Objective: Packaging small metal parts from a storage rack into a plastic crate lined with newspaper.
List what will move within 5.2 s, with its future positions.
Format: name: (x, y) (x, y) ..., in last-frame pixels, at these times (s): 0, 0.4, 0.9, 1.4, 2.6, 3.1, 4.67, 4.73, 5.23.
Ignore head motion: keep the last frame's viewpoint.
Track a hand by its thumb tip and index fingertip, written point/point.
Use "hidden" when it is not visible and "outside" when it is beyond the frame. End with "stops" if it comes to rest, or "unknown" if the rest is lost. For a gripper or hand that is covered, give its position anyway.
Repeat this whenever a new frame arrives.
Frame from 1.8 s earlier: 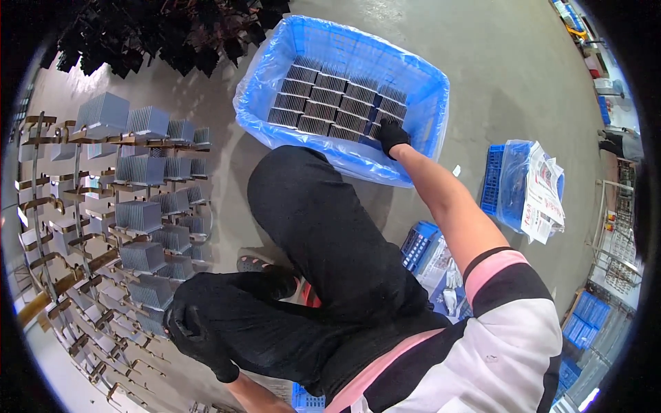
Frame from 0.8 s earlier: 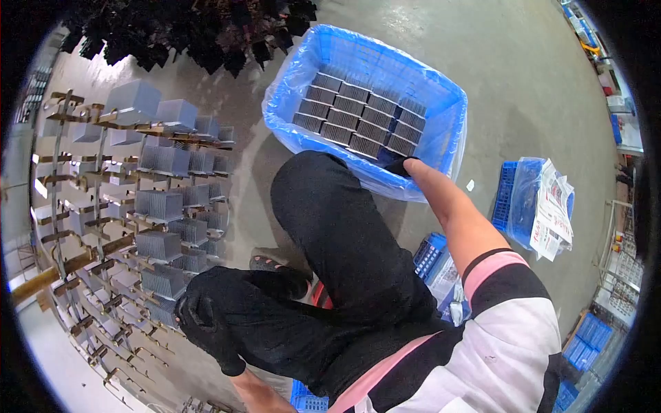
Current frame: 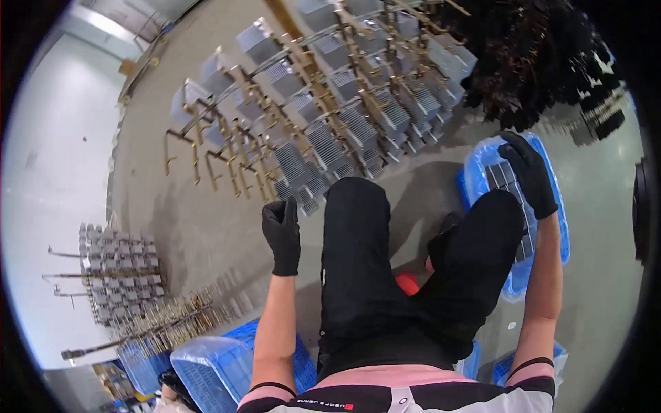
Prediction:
finned aluminium heat sink: (294, 165) (294, 165) (304, 156) (311, 155) (307, 161) (313, 155) (311, 152) (306, 157) (312, 189)
left hand: (296, 201)/(290, 205) (302, 163)/(294, 168) (315, 159)/(297, 163) (312, 154)/(286, 163) (315, 155)/(292, 160) (318, 151)/(297, 155) (317, 144)/(297, 149) (312, 151)/(290, 154) (315, 197)/(292, 197)
right hand: (507, 154)/(502, 139) (448, 181)/(439, 168) (457, 169)/(449, 158) (457, 165)/(450, 154) (464, 157)/(457, 150) (477, 150)/(469, 144) (470, 157)/(461, 147) (461, 164)/(452, 152) (458, 164)/(452, 153)

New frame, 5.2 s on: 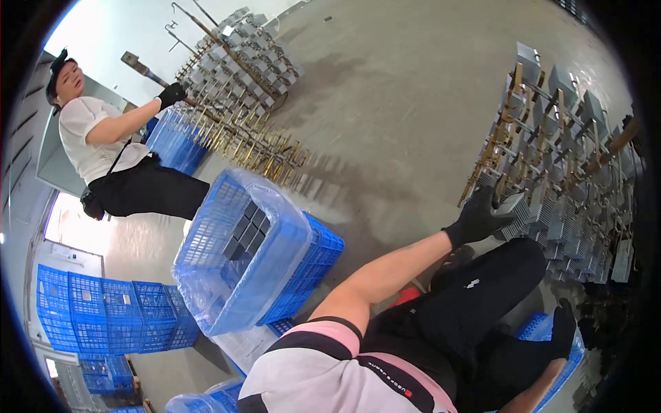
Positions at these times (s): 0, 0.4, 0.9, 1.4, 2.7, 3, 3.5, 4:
finned aluminium heat sink: (513, 215) (564, 265) (576, 314) (587, 380) (484, 379) (485, 381) hidden hidden
blue plastic-lined crate of heat sinks: (545, 346) (545, 346) (545, 346) (545, 346) (545, 346) (545, 346) (532, 378) (524, 379)
left hand: (511, 222)/(496, 199) (557, 273)/(554, 233) (542, 339)/(557, 313) (527, 259)/(535, 251) (525, 247)/(529, 237) (528, 254)/(532, 243) (528, 254)/(531, 242) (529, 260)/(533, 246)
right hand: (560, 310)/(564, 300) (572, 311)/(576, 293) (566, 338)/(578, 323) unknown

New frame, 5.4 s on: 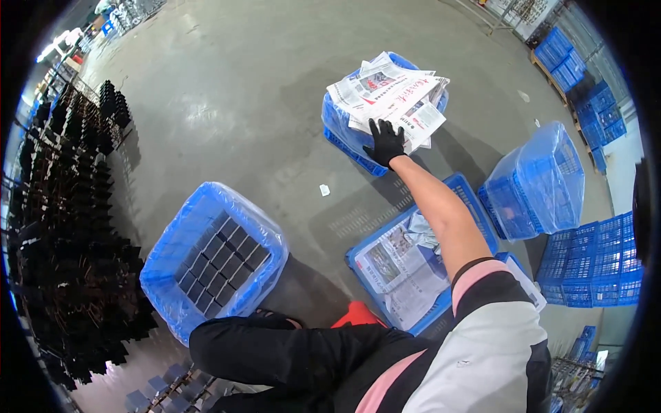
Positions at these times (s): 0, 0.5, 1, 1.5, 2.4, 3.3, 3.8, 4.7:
newspaper sheet with fire photo: (384, 95) (389, 97) (415, 110) (406, 108) (311, 242) (371, 191) (411, 212) (400, 239)
left hand: outside/(217, 411) (227, 410)/(208, 406) (210, 392)/(196, 388) (189, 352)/(172, 343) (303, 250)/(270, 221) (193, 159)/(194, 134) (282, 177)/(279, 145) (363, 178)/(360, 184)
right hand: (366, 146)/(372, 119) (375, 133)/(371, 129) (390, 136)/(389, 128) (404, 112)/(410, 104) (346, 215)/(349, 187) (525, 126)/(524, 119) (519, 146)/(518, 135) (430, 184)/(447, 133)

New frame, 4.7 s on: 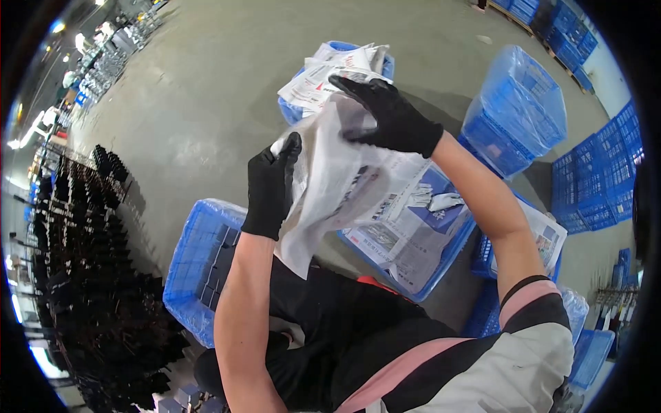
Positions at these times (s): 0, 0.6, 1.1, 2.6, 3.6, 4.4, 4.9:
newspaper sheet with fire photo: (336, 176) (305, 165) (327, 171) (339, 185) (336, 185) (325, 178) (323, 187)
newspaper sheet with dark photos: hidden (361, 171) (347, 181) (356, 189) (353, 189) (334, 183) (374, 165)
left hand: (297, 140)/(301, 148) (230, 156)/(231, 157) (267, 189)/(246, 162) (309, 195)/(301, 194) (285, 179)/(287, 175) (253, 180)/(259, 178) (251, 189)/(243, 183)
right hand: (351, 124)/(342, 77) (395, 87)/(394, 79) (384, 95)/(376, 84) (367, 124)/(356, 109) (332, 113)/(325, 94) (354, 91)/(356, 82) (412, 41)/(415, 30)

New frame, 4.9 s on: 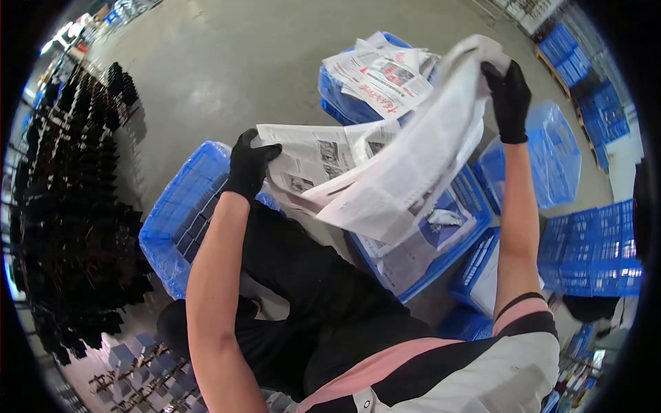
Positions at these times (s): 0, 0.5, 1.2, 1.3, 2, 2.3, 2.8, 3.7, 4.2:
newspaper sheet with fire photo: (356, 165) (350, 188) (348, 193) (347, 189) (353, 189) (361, 187) (363, 193) (368, 199) (364, 195)
newspaper sheet with dark photos: (413, 160) (422, 146) (424, 159) (424, 157) (431, 163) (434, 153) (423, 179) (428, 192) (433, 176)
left hand: (276, 144)/(268, 137) (306, 155)/(293, 126) (329, 154)/(327, 129) (333, 149)/(332, 123) (348, 151)/(344, 139) (354, 156)/(358, 142) (363, 164)/(363, 148) (361, 164)/(368, 154) (353, 181)/(352, 154)
right hand: (486, 65)/(490, 57) (502, 32)/(506, 24) (513, 78)/(517, 66) (510, 86)/(513, 72) (501, 122)/(501, 110) (503, 112)/(520, 93) (385, 166)/(376, 148) (400, 161)/(395, 143) (450, 157)/(444, 144)

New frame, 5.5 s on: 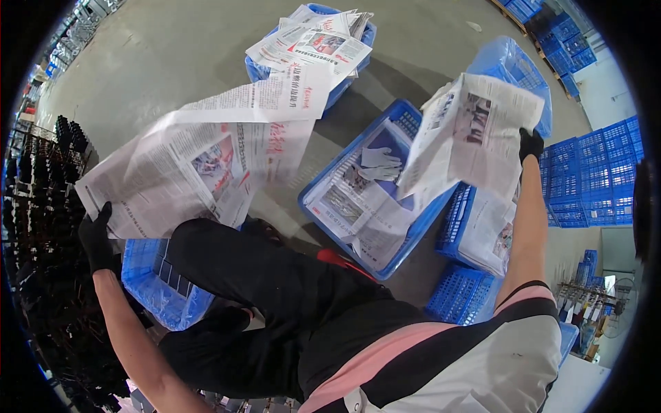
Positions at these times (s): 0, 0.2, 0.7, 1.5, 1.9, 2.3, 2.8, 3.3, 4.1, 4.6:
newspaper sheet with fire photo: (201, 160) (186, 152) (175, 150) (140, 198) (150, 145) (244, 115) (340, 152) (365, 167) (258, 128) (259, 118)
newspaper sheet with dark photos: (470, 134) (462, 111) (404, 150) (387, 186) (364, 200) (364, 200) (364, 200) (364, 200) hidden hidden
newspaper sheet with red masthead: (238, 145) (223, 134) (212, 125) (172, 187) (150, 149) (247, 126) (347, 135) (403, 143) (400, 182) (415, 160)
left hand: (107, 203)/(105, 201) (97, 203)/(95, 198) (87, 220)/(84, 208) (94, 223)/(86, 210) (193, 139)/(195, 115) (355, 167)/(357, 159) (379, 188)/(380, 182) (355, 182)/(353, 162) (126, 196)/(118, 190) (130, 241)/(121, 232)
right hand: (516, 126)/(522, 126) (513, 95)/(522, 93) (367, 197)/(364, 190) (352, 218)/(352, 202) (279, 129)/(266, 121) (372, 109)/(353, 93) (392, 147)/(390, 131) (436, 152)/(430, 147) (405, 213)/(421, 207) (352, 116)/(344, 99)

